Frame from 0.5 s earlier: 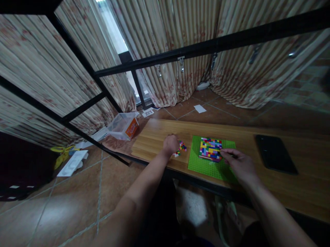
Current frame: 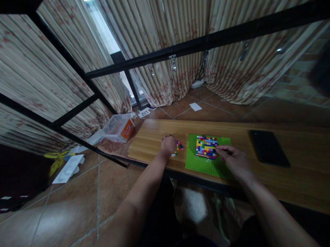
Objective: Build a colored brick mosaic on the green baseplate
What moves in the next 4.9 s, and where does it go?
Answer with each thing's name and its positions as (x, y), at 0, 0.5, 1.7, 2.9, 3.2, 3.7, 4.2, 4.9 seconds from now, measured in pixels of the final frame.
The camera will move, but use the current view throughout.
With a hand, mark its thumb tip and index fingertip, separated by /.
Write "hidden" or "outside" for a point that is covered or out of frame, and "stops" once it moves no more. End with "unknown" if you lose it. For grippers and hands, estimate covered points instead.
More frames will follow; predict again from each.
left hand: (174, 143)/(177, 142) (176, 144)/(177, 144) (184, 149)/(183, 147) (179, 144)/(183, 145) stops

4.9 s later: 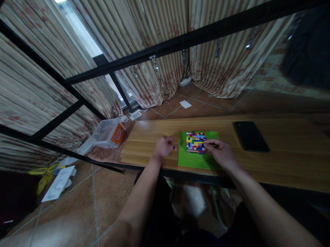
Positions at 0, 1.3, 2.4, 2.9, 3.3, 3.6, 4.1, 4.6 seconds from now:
left hand: (171, 144)/(175, 145) (192, 144)/(195, 144) (190, 144)/(193, 142) (184, 145)/(186, 142) (157, 154)/(159, 150) (158, 153)/(158, 149) (159, 143)/(162, 139) (161, 146)/(164, 143)

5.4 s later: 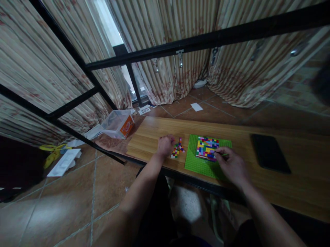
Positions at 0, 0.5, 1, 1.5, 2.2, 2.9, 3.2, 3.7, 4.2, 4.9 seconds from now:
small green brick: hidden hidden hidden hidden hidden hidden hidden (178, 145) (180, 143) (185, 140)
left hand: (174, 143)/(175, 142) (201, 154)/(203, 151) (202, 155)/(204, 154) (195, 153)/(198, 151) (195, 154)/(199, 153) (195, 155)/(201, 150) (191, 154)/(197, 152) (197, 165)/(203, 164) (194, 162)/(199, 162) (184, 139)/(185, 145)
right hand: (215, 153)/(214, 153) (207, 154)/(204, 151) (205, 156)/(202, 155) (206, 148)/(205, 147) (206, 147)/(205, 145) (201, 151)/(199, 149) (188, 142)/(185, 142) (180, 147)/(177, 147) (177, 139)/(175, 138) (183, 141)/(184, 139)

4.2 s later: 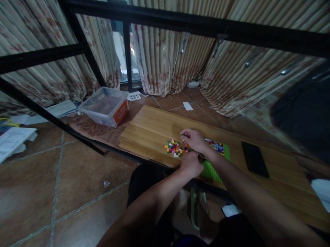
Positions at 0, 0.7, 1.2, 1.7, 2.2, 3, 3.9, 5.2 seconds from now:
small green brick: (186, 142) (199, 141) hidden hidden hidden hidden hidden hidden
small pink brick: hidden (197, 145) (195, 143) hidden hidden hidden (200, 153) (200, 152)
left hand: (198, 163)/(203, 163) (201, 140)/(197, 146) (196, 139)/(195, 144) (193, 143)/(194, 147) (196, 144)/(195, 147) (197, 145)/(197, 149) (203, 151)/(203, 154) (200, 151)/(201, 154)
right hand: (182, 137)/(179, 136) (197, 142)/(196, 139) (226, 145)/(225, 141) (218, 152)/(216, 152) (210, 150)/(208, 149) (211, 151)/(211, 147) (221, 156)/(218, 154) (215, 148)/(218, 144)

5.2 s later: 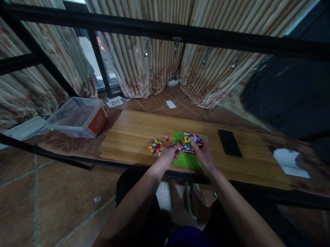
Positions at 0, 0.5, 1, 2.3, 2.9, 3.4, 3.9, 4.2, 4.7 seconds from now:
small pink brick: (181, 147) (181, 149) (186, 154) hidden hidden hidden hidden hidden hidden
left hand: (181, 146)/(182, 148) (184, 146)/(184, 149) (191, 148)/(188, 154) (185, 143)/(188, 147) (186, 147)/(191, 148) (187, 147)/(190, 145) (187, 147)/(190, 144) (185, 151)/(189, 151) (175, 141)/(178, 141)
right hand: (194, 141)/(197, 136) (193, 149)/(189, 146) (188, 153)/(185, 151) (190, 141)/(188, 144) (188, 141)/(185, 144) (193, 140)/(186, 138) (194, 146)/(187, 138) (191, 150)/(179, 142) (193, 150)/(190, 142)

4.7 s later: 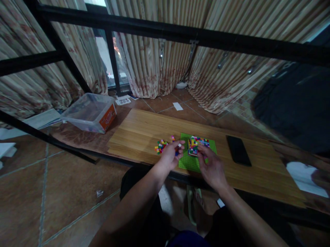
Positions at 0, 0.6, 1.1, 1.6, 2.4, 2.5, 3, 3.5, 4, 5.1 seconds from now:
small white brick: (179, 145) (185, 150) (190, 151) (194, 156) (192, 146) (192, 147) hidden hidden hidden hidden
left hand: (182, 143)/(185, 143) (177, 136)/(191, 143) (184, 140)/(192, 148) unknown
right hand: (200, 154)/(197, 146) (188, 153)/(184, 149) (190, 152)/(188, 152) (195, 158)/(193, 155) (195, 146)/(192, 146) (195, 145)/(192, 146) (197, 144)/(194, 145) (196, 145)/(194, 145) (197, 144)/(195, 144) (193, 154)/(190, 153)

